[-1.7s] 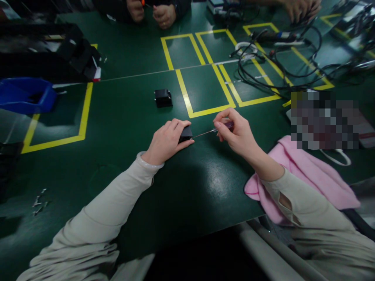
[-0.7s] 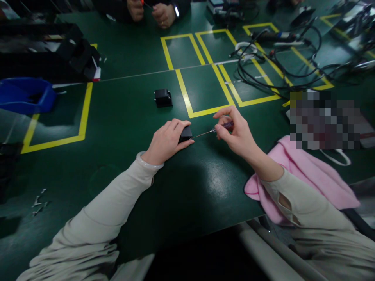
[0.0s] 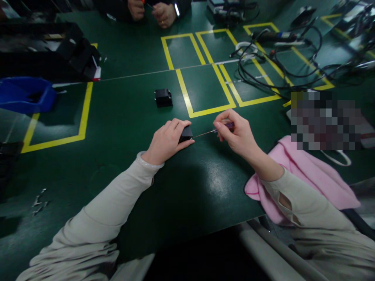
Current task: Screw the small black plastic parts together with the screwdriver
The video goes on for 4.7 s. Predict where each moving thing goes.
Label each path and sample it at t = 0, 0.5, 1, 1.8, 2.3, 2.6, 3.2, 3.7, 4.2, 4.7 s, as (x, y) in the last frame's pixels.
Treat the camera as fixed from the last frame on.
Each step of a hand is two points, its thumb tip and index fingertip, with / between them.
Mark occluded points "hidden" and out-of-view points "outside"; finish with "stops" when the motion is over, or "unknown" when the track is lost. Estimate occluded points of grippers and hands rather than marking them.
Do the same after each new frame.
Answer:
left hand: (193, 140)/(189, 124) (193, 140)/(189, 124) (193, 141)/(189, 124) (193, 141)/(189, 125) (191, 142)/(187, 126) (192, 144)/(188, 127) (191, 147)/(187, 116) (189, 147)/(189, 120) (192, 146)/(189, 129) (192, 145)/(187, 128)
right hand: (213, 124)/(217, 126) (212, 124)/(216, 122) (213, 124)/(216, 122) (213, 126)/(216, 123) (212, 126)/(215, 129) (213, 128)/(214, 124) (211, 135)/(211, 134) (209, 133)/(211, 136) (210, 131)/(215, 134) (212, 128)/(215, 131)

